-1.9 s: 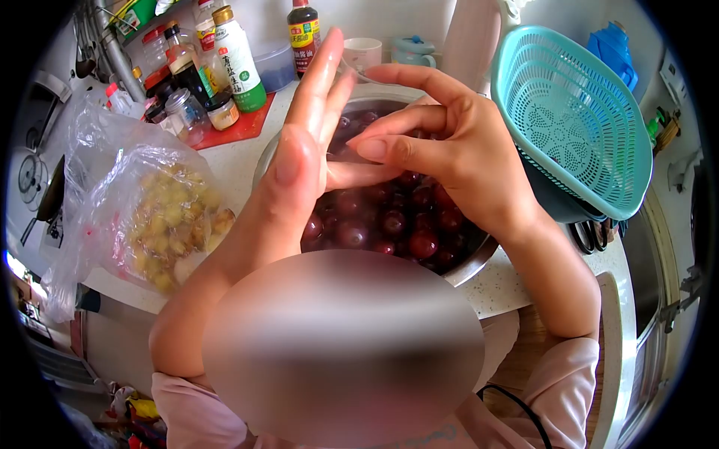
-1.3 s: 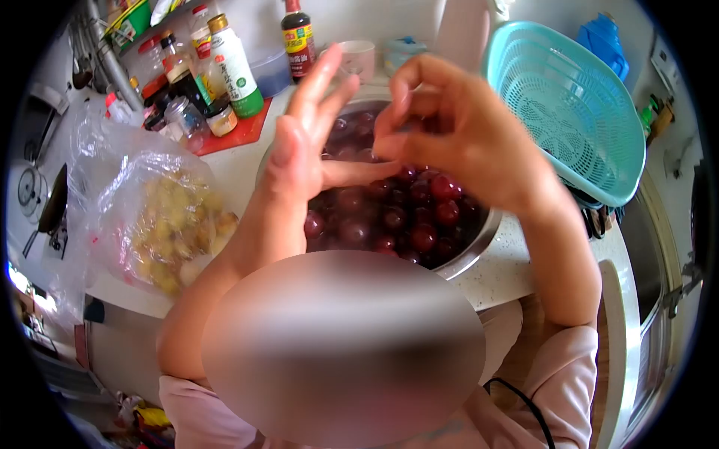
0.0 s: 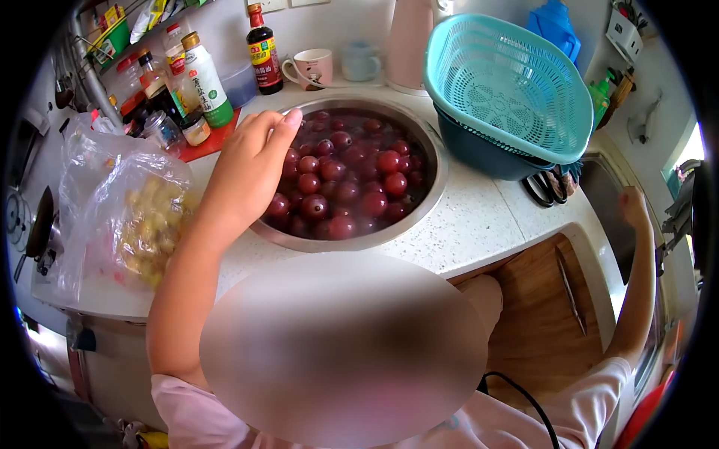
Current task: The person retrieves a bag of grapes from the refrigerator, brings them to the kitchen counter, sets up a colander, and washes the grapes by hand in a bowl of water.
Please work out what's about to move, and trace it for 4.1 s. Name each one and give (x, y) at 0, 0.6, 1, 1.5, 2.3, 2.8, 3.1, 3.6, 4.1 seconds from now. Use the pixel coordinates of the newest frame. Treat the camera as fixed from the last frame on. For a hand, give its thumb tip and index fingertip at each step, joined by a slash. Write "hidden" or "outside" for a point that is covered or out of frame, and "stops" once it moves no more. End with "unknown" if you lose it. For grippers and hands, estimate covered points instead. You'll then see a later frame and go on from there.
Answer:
dark red grapes: (346, 176) (346, 176) (333, 177) (338, 162) (335, 175) (336, 165) (337, 166) (339, 176) (336, 171)
left hand: (292, 115)/(285, 134) (326, 102)/(317, 121) (328, 135)/(326, 141) (329, 130)/(333, 118) (343, 137)/(336, 123) (336, 139)/(344, 106) (327, 200)/(323, 131) (312, 162)/(328, 118) (305, 133)/(282, 139)
right hand: (624, 202)/(621, 198) (384, 102)/(371, 97) (333, 121)/(350, 128) (359, 93)/(348, 104) (325, 111)/(337, 135) (352, 68)/(350, 110) (381, 195)/(350, 124) (360, 143)/(348, 113) (373, 96)/(392, 106)

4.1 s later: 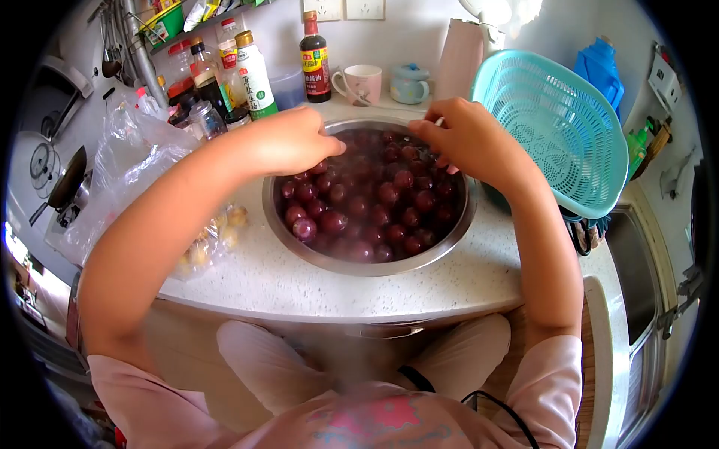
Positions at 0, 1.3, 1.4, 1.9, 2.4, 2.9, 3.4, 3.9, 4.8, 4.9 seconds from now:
left hand: (344, 152)/(322, 153) (339, 123)/(326, 141) (340, 123)/(322, 141) (366, 151)/(366, 149) (342, 143)/(346, 140) (373, 127)/(362, 149) (379, 108)/(377, 128) (360, 97)/(362, 127) (373, 114)/(366, 139) (372, 104)/(366, 139)
right hand: (416, 127)/(433, 138) (410, 135)/(423, 138) (398, 143)/(409, 146) (384, 133)/(378, 142) (406, 119)/(392, 134) (385, 138)/(400, 143) (378, 128)/(362, 136) (418, 131)/(405, 135) (368, 142)/(372, 167) (371, 144)/(376, 167)

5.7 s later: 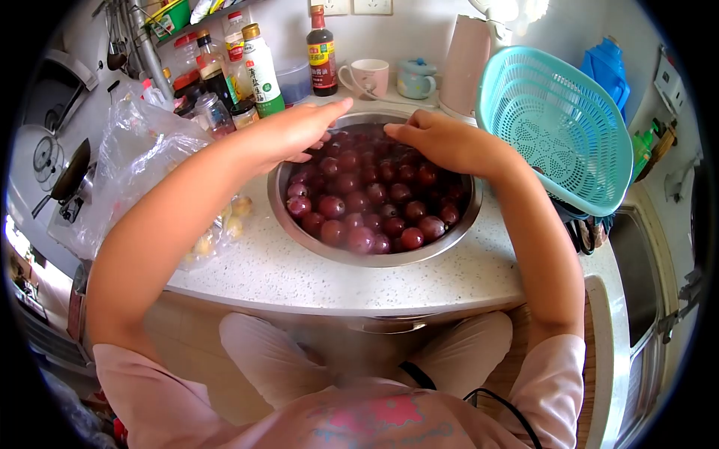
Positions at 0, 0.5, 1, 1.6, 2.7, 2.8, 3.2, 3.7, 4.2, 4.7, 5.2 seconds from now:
left hand: (355, 99)/(332, 124) (391, 98)/(381, 130) (375, 95)/(374, 145) (364, 94)/(344, 123) (344, 79)/(342, 127) (334, 87)/(323, 128) (376, 109)/(365, 131) (364, 82)/(370, 129) (340, 92)/(322, 128) (366, 120)/(352, 133) (390, 130)/(387, 138)
right hand: (387, 131)/(411, 140) (371, 120)/(372, 145) (385, 130)/(389, 140) (385, 128)/(401, 143) (410, 74)/(404, 116) (412, 67)/(411, 105) (373, 121)/(376, 141) (390, 120)/(379, 142) (427, 108)/(414, 122) (385, 139)/(398, 148) (394, 122)/(388, 128)

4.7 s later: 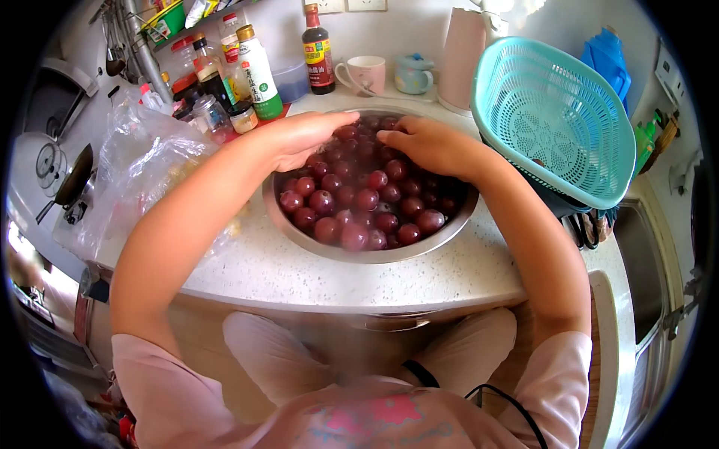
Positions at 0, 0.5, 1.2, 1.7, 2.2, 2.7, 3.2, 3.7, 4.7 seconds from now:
left hand: (360, 116)/(348, 130) (381, 124)/(380, 133) (352, 201)/(377, 132) (335, 232)/(358, 133) (349, 186)/(349, 124) (319, 121)/(314, 125) (363, 158)/(338, 159) (315, 104)/(343, 116) (342, 90)/(353, 122)
right hand: (379, 134)/(393, 144) (385, 116)/(381, 123) (380, 198)/(358, 149) (406, 229)/(369, 142) (392, 177)/(376, 141) (425, 120)/(444, 138) (382, 145)/(380, 140) (415, 99)/(405, 112) (382, 112)/(381, 136)

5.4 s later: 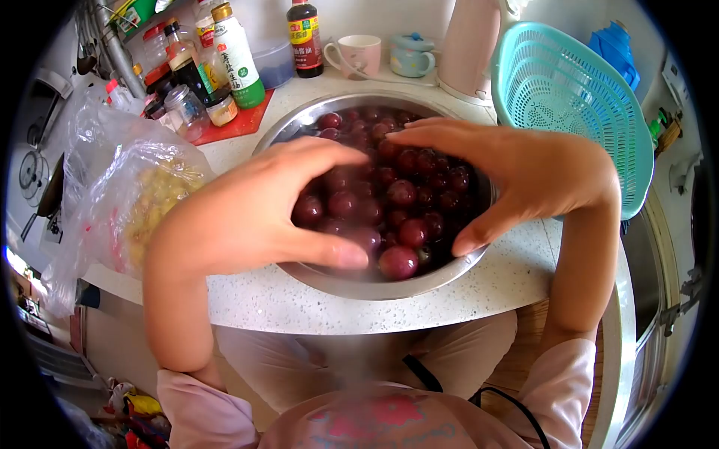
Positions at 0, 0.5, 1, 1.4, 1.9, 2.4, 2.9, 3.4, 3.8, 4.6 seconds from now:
left hand: (349, 246)/(348, 148) (339, 217)/(351, 138) (349, 207)/(372, 111) (348, 212)/(372, 124) (358, 178)/(365, 110) (337, 216)/(362, 134) (342, 166)/(353, 100) (347, 223)/(351, 141) (344, 177)/(356, 124) (304, 106)/(324, 104)
right hand: (459, 236)/(410, 133) (419, 197)/(376, 129) (433, 183)/(397, 110) (425, 212)/(380, 142) (423, 149)/(393, 97) (418, 213)/(392, 139) (404, 173)/(396, 135) (431, 221)/(383, 128) (393, 163)/(366, 117) (430, 125)/(436, 117)

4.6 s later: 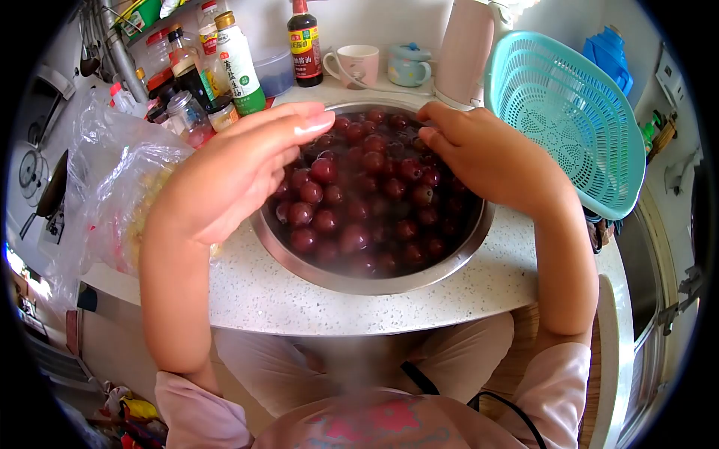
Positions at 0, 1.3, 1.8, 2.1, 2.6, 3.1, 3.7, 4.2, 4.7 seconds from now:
left hand: (307, 115)/(325, 113) (313, 108)/(320, 107) (354, 101)/(356, 121) (361, 117)/(347, 133) (319, 88)/(346, 95) (320, 98)/(320, 119) (372, 111)/(363, 125) (320, 112)/(337, 121) (319, 117)/(326, 131)
right hand: (425, 133)/(430, 125) (422, 84)/(413, 109) (385, 124)/(398, 140) (380, 113)/(378, 134) (410, 95)/(396, 121) (406, 127)/(420, 129) (382, 110)/(381, 123) (402, 84)/(386, 122) (399, 131)/(424, 138)

